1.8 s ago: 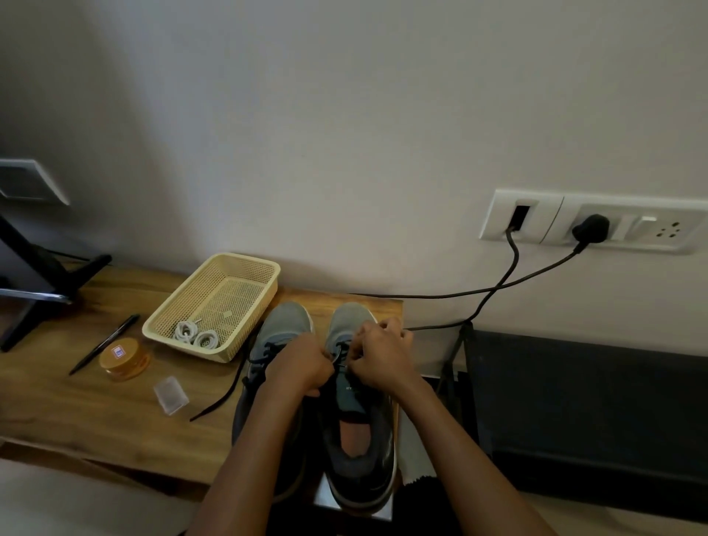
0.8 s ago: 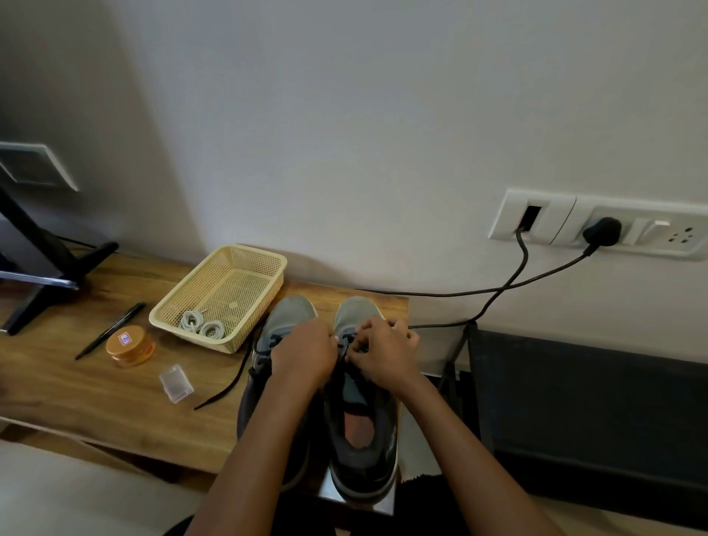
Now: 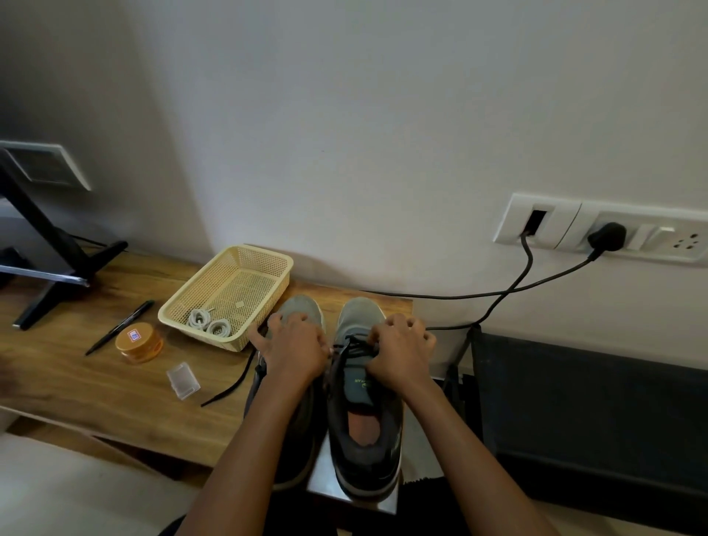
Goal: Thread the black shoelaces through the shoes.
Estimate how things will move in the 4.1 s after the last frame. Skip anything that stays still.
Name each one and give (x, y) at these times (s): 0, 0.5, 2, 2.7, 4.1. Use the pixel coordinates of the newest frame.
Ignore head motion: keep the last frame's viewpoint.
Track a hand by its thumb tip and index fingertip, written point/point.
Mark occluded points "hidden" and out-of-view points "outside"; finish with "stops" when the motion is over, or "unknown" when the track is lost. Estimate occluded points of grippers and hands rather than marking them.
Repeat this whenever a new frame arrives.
black shoelace: (350, 346) (343, 349) (335, 347) (346, 349) (332, 330)
left hand: (328, 341)/(329, 346) (315, 327)/(311, 314) (276, 317)/(273, 312) (331, 338)/(330, 338) (317, 289)/(322, 317)
right hand: (371, 351)/(367, 337) (358, 360)/(376, 336) (373, 356)/(376, 360) (372, 354)/(376, 355) (329, 307)/(319, 305)

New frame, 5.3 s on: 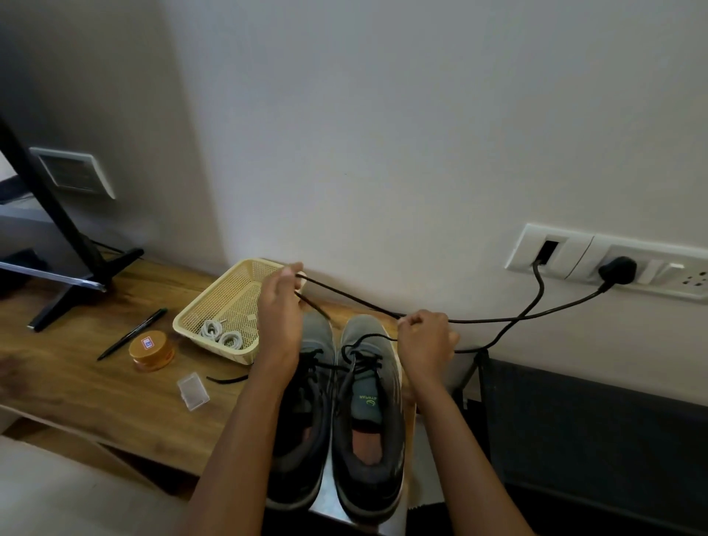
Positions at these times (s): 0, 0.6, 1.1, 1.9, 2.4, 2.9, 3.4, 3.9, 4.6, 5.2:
black shoelace: (363, 337) (328, 329) (367, 360) (375, 363) (374, 365) (376, 367) (376, 365) (390, 370) (369, 364) (378, 368)
left hand: (287, 268)/(308, 266) (201, 223)/(219, 235) (359, 328)/(359, 330) (367, 367)/(367, 368) (369, 372)/(367, 375) (372, 370)/(369, 378) (352, 371)/(365, 361) (353, 376)/(366, 359) (353, 371)/(340, 365) (356, 368)/(342, 365)
right hand: (409, 316)/(404, 322) (374, 327)/(379, 334) (376, 365)/(388, 376) (383, 364)/(391, 384) (383, 366)/(385, 382) (380, 374)/(379, 383) (390, 370)/(393, 374) (473, 357)/(476, 355) (392, 363)/(394, 370) (440, 372)/(435, 358)

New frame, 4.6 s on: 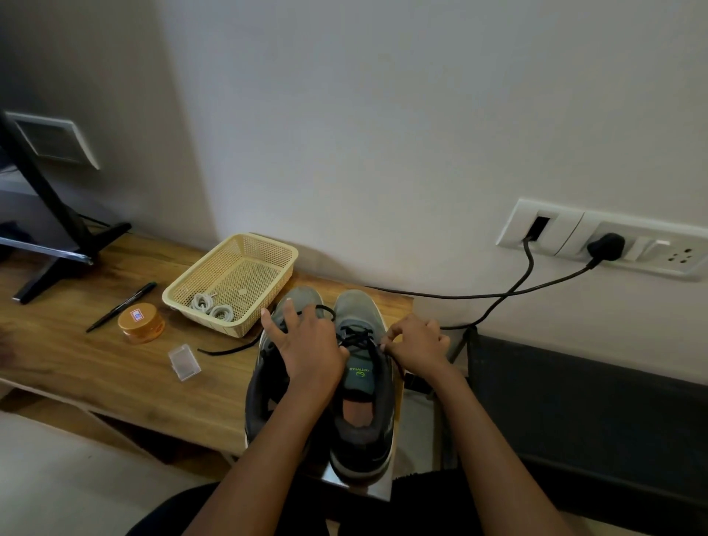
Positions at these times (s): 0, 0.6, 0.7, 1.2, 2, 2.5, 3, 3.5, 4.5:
black shoelace: (358, 337) (368, 342) (365, 339) (361, 338) (359, 335) (368, 342) (360, 336) (361, 337) (464, 271)
left hand: (343, 343)/(330, 337) (346, 340)/(332, 337) (347, 342)/(332, 339) (337, 340)/(326, 337) (340, 337)/(330, 337) (340, 334)/(330, 338) (329, 323)/(340, 327) (333, 314)/(340, 313) (481, 237)/(500, 259)
right hand: (381, 336)/(383, 343) (429, 345)/(423, 332) (395, 344)/(387, 337) (415, 347)/(419, 359) (380, 339)/(381, 344) (432, 358)/(434, 361) (378, 343)/(372, 344) (383, 341)/(377, 346) (572, 110)/(531, 119)

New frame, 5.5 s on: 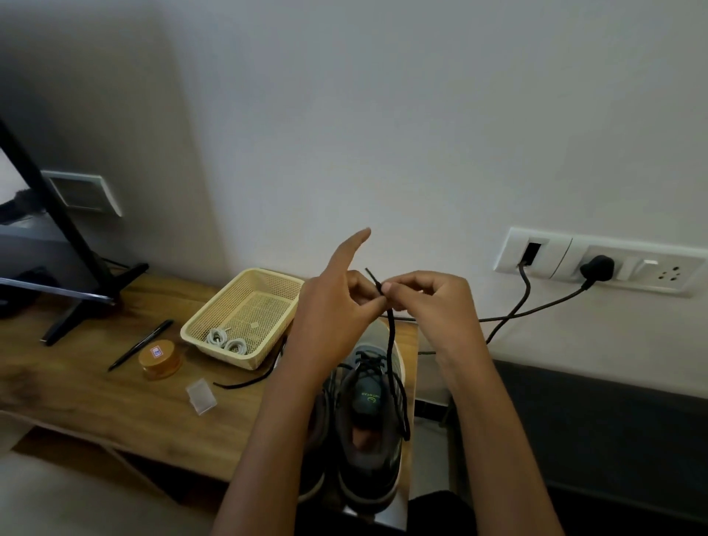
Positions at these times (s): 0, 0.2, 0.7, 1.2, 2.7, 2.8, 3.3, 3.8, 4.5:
black shoelace: (391, 337) (387, 353) (371, 364) (353, 371) (352, 370) (353, 371) (357, 362) (347, 365) (360, 360)
left hand: (393, 294)/(370, 224) (392, 311)/(363, 239) (353, 367)/(344, 371) (338, 366)/(335, 372) (349, 362)/(350, 358) (348, 362)/(345, 364) (319, 350)/(312, 363) (291, 306)/(289, 315) (322, 348)/(316, 351)
right hand: (381, 284)/(376, 285) (375, 303)/(372, 305) (383, 353)/(379, 355) (366, 366)/(360, 378) (363, 370)/(362, 371) (363, 369)/(363, 364) (390, 379)/(408, 355) (373, 379)/(400, 361) (378, 369)/(387, 366)

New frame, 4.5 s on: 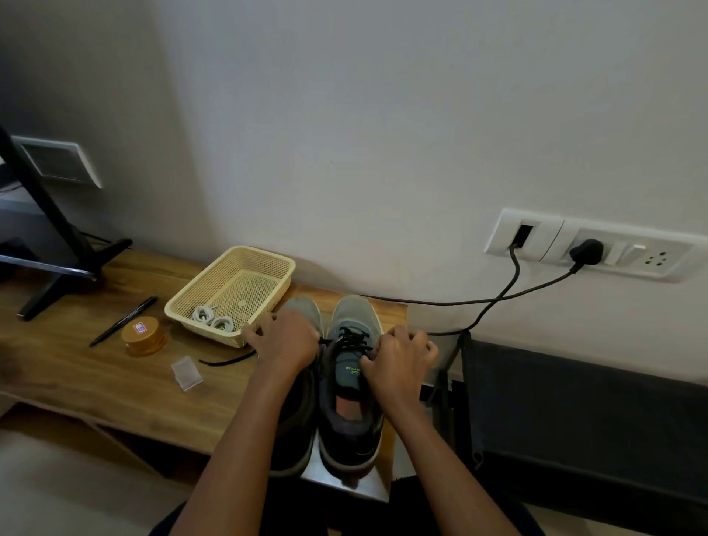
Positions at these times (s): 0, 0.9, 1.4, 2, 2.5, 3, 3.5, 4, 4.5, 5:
black shoelace: (347, 339) (348, 340) (346, 339) (327, 343) (348, 339) (335, 289) (334, 281) (335, 263) (318, 307) (353, 346)
left hand: (309, 327)/(304, 329) (326, 336)/(332, 335) (316, 341)/(301, 348) (309, 342)/(296, 353) (335, 336)/(323, 340) (324, 217)/(347, 217) (324, 197)/(358, 212) (276, 122)/(312, 157) (346, 198)/(348, 198) (345, 340)/(346, 341)
right hand: (366, 348)/(375, 346) (364, 345)/(372, 346) (358, 368)/(369, 364) (327, 340)/(337, 353) (374, 315)/(368, 328) (349, 256)/(330, 261) (324, 268)/(314, 259) (347, 224)/(332, 210) (342, 299)/(345, 303) (360, 357)/(368, 363)

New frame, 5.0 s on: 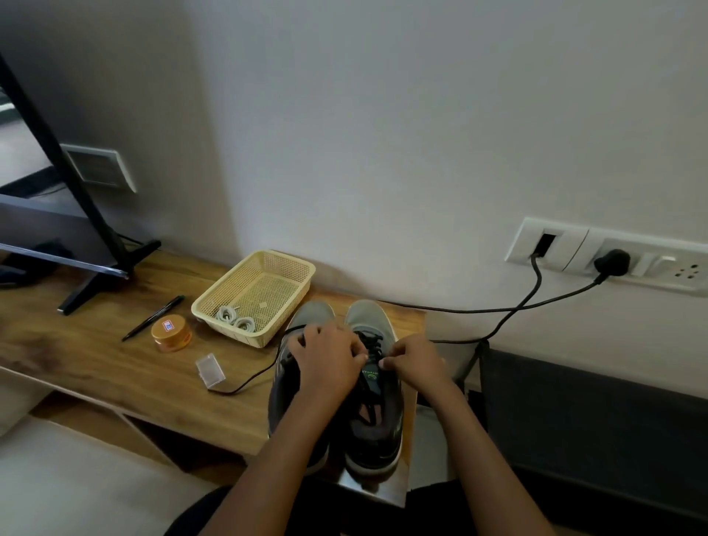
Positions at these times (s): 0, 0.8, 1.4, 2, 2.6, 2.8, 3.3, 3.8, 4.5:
black shoelace: (372, 349) (374, 349) (378, 348) (390, 356) (371, 348) (371, 348) (393, 358) (373, 347) (372, 347)
left hand: (364, 344)/(365, 345) (373, 356)/(374, 358) (377, 353)/(378, 354) (360, 363)/(364, 351) (353, 374)/(342, 346) (352, 361)/(342, 368) (342, 360)/(330, 364) (349, 331)/(350, 335) (341, 332)/(356, 334)
right hand: (378, 361)/(386, 368) (377, 359)/(385, 370) (391, 359)/(386, 364) (458, 352)/(447, 356) (413, 343)/(405, 341) (386, 352)/(384, 355) (481, 371)/(484, 374) (417, 350)/(411, 343) (399, 347)/(385, 347)

